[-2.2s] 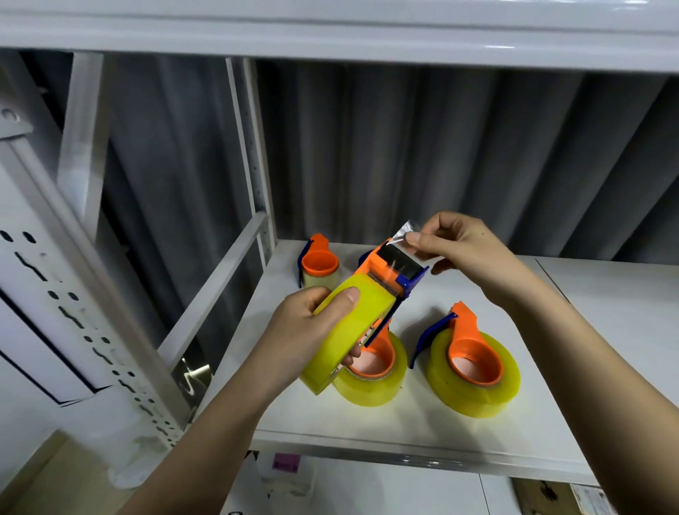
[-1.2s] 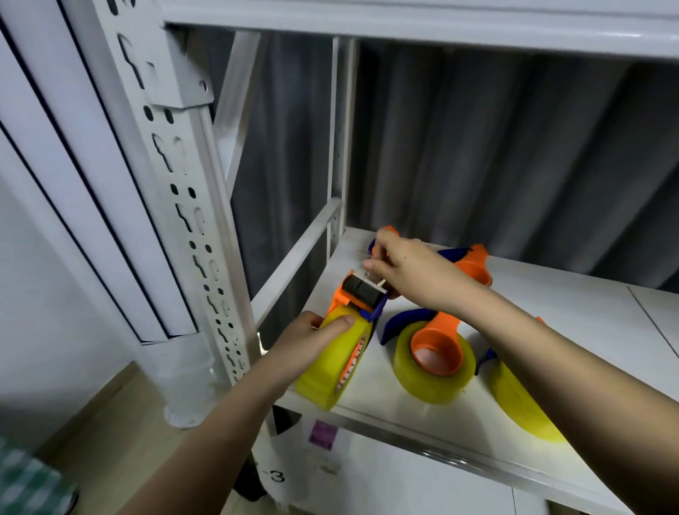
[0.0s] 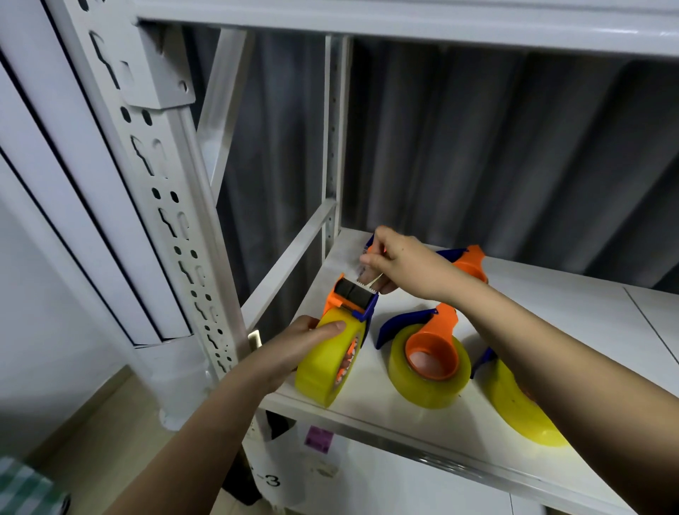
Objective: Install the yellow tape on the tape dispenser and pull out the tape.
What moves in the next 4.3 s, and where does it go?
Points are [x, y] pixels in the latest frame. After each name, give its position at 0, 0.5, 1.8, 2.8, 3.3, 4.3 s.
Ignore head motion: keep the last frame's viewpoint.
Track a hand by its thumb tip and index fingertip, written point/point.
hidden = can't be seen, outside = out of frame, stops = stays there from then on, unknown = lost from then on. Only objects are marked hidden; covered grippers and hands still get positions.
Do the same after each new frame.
left hand: [343, 322]/[332, 323] [339, 331]/[334, 326] [332, 275]/[322, 268] [349, 259]/[350, 264] [348, 256]/[354, 261] [344, 250]/[350, 251]
right hand: [361, 252]/[376, 258] [363, 254]/[377, 258] [365, 248]/[366, 255] [372, 226]/[374, 239] [359, 246]/[359, 264] [355, 256]/[359, 259]

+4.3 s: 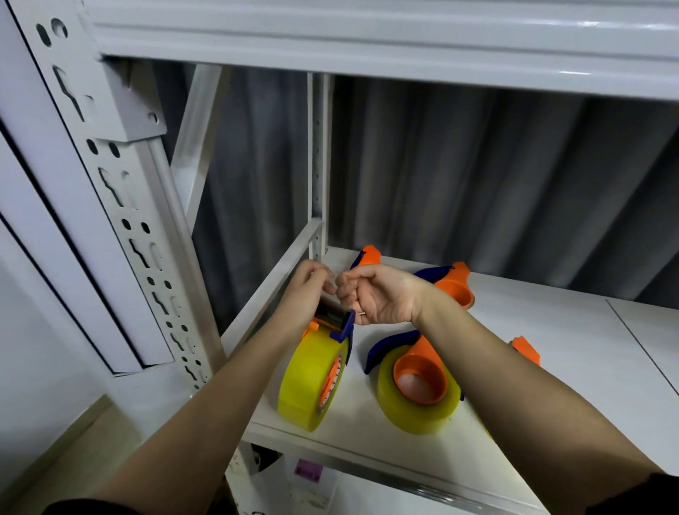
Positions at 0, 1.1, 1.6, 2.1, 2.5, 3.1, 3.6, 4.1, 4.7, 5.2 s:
left hand: [328, 272]/[334, 273] [326, 271]/[334, 275] [327, 272]/[333, 276] [321, 266]/[332, 273] [333, 273]/[335, 276] [329, 272]/[334, 278] [329, 271]/[336, 281] [331, 275]/[338, 282] [331, 275]/[338, 284] [336, 279]/[338, 289]
right hand: [339, 278]/[342, 282] [344, 260]/[343, 281] [347, 275]/[344, 276] [348, 285]/[345, 280] [347, 283]/[354, 277] [341, 269]/[344, 285] [336, 284]/[341, 292] [341, 286]/[344, 295] [336, 279]/[342, 289] [338, 286]/[339, 298]

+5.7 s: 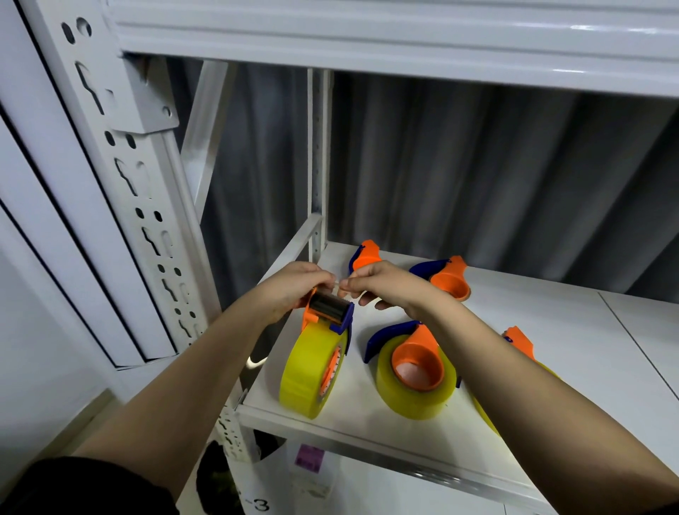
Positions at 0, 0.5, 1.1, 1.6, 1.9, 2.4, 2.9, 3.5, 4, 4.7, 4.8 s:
orange and blue dispenser with yellow tape: [317, 355] [318, 352] [318, 353] [319, 351] [318, 351] [318, 347] [319, 347] [319, 345] [322, 341] [310, 318] [306, 317]
left hand: [336, 277]/[336, 284] [334, 282]/[333, 288] [323, 270]/[327, 292] [317, 278]/[337, 292] [314, 269]/[333, 288] [308, 267]/[326, 283] [305, 258]/[321, 285] [302, 263]/[323, 282] [313, 322]/[312, 327] [334, 335]/[318, 322] [338, 334]/[322, 322]
right hand: [339, 279]/[340, 291] [339, 291]/[341, 294] [339, 297]/[333, 296] [344, 294]/[335, 294] [345, 301]/[335, 298] [357, 295]/[342, 285] [330, 321]/[345, 284] [333, 315]/[346, 280] [337, 306]/[349, 274] [342, 307]/[336, 313] [335, 316]/[327, 322]

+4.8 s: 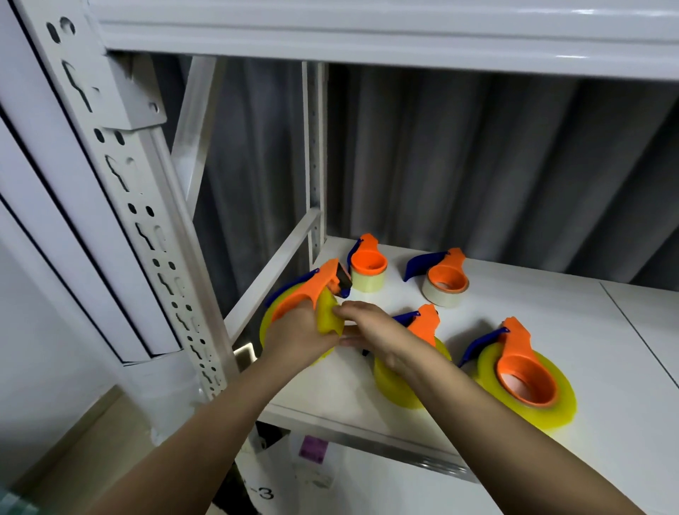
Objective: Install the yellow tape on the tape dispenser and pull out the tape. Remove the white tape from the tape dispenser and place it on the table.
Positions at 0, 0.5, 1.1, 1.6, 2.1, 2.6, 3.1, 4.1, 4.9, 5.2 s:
orange and blue dispenser with yellow tape: [302, 310] [302, 327] [305, 331] [311, 332] stops
orange and blue tape dispenser: [445, 272] [445, 272] [445, 272] [445, 272] [445, 272] [448, 267] [458, 249] [505, 264] [502, 258] [508, 252]
white tape roll: [443, 294] [443, 294] [443, 294] [443, 294] [443, 294] [459, 281] [476, 268] [488, 298] [483, 295] [484, 291]
left hand: [335, 326]/[319, 314] [342, 340]/[325, 332] [337, 348]/[322, 332] [349, 299]/[339, 283] [442, 278]/[435, 260] [457, 291]/[462, 271] [472, 267]/[471, 251] [479, 264]/[523, 287] [477, 264]/[528, 286] [481, 261]/[514, 276]
right hand: [331, 308]/[323, 314] [335, 327]/[331, 334] [332, 328]/[325, 335] [377, 286]/[370, 284] [480, 281]/[486, 275] [494, 290]/[497, 283] [469, 284]/[480, 255] [478, 327]/[527, 271] [464, 322]/[514, 260] [465, 315]/[525, 253]

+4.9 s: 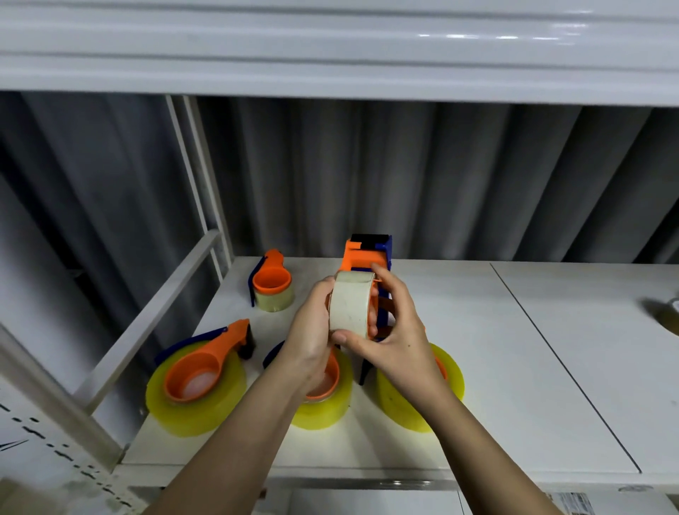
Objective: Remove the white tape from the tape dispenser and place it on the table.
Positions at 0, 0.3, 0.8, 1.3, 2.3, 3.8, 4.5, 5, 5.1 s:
orange and blue tape dispenser: [367, 263] [370, 257] [352, 254] [362, 263] [353, 277] [359, 257] [360, 243] [367, 233] [371, 238]
white tape roll: [352, 304] [351, 299] [350, 298] [369, 292] [367, 303] [360, 289] [367, 271] [363, 264] [365, 270]
left hand: [339, 274]/[382, 290] [341, 271]/[372, 282] [331, 265]/[370, 281] [345, 270]/[369, 276] [345, 289]/[363, 287] [335, 277]/[349, 269] [340, 262]/[363, 261] [335, 257]/[350, 251] [335, 259]/[350, 254]
right hand: [332, 336]/[370, 266] [329, 329]/[374, 259] [332, 327]/[361, 257] [349, 316]/[381, 256] [356, 321]/[374, 257] [356, 289]/[382, 246] [377, 266]/[383, 234] [363, 270]/[384, 223] [360, 273]/[384, 224]

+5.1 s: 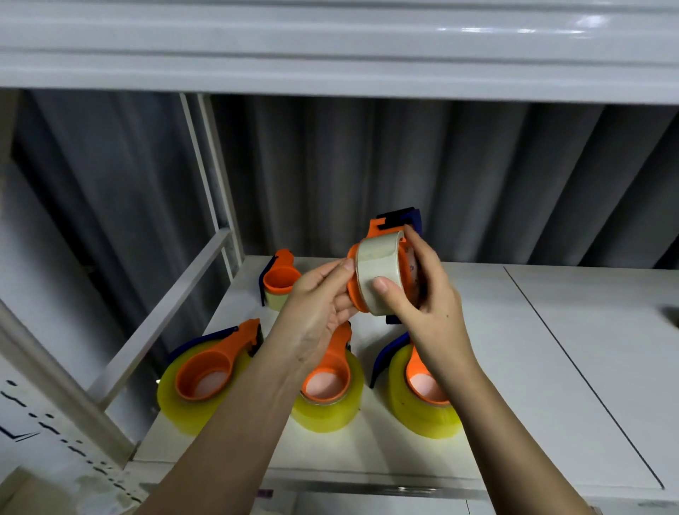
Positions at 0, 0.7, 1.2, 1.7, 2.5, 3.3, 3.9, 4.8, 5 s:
orange and blue tape dispenser: [387, 240] [391, 226] [378, 238] [359, 271] [369, 254] [346, 260] [359, 289] [361, 294] [361, 295]
white tape roll: [382, 273] [383, 263] [390, 277] [379, 286] [387, 287] [414, 273] [399, 271] [407, 287] [409, 288]
left hand: [350, 260]/[365, 256] [349, 252]/[362, 247] [360, 265]/[373, 257] [345, 266]/[353, 261] [356, 272]/[360, 264] [332, 249]/[330, 246] [357, 271]/[351, 274] [353, 284]/[348, 285] [353, 271]/[341, 266]
right hand: [377, 276]/[401, 226] [387, 269]/[410, 223] [390, 250]/[377, 246] [375, 268]/[381, 242] [380, 254]/[367, 272] [396, 271]/[419, 240] [384, 270]/[405, 241] [392, 287]/[412, 253] [392, 287]/[412, 250]

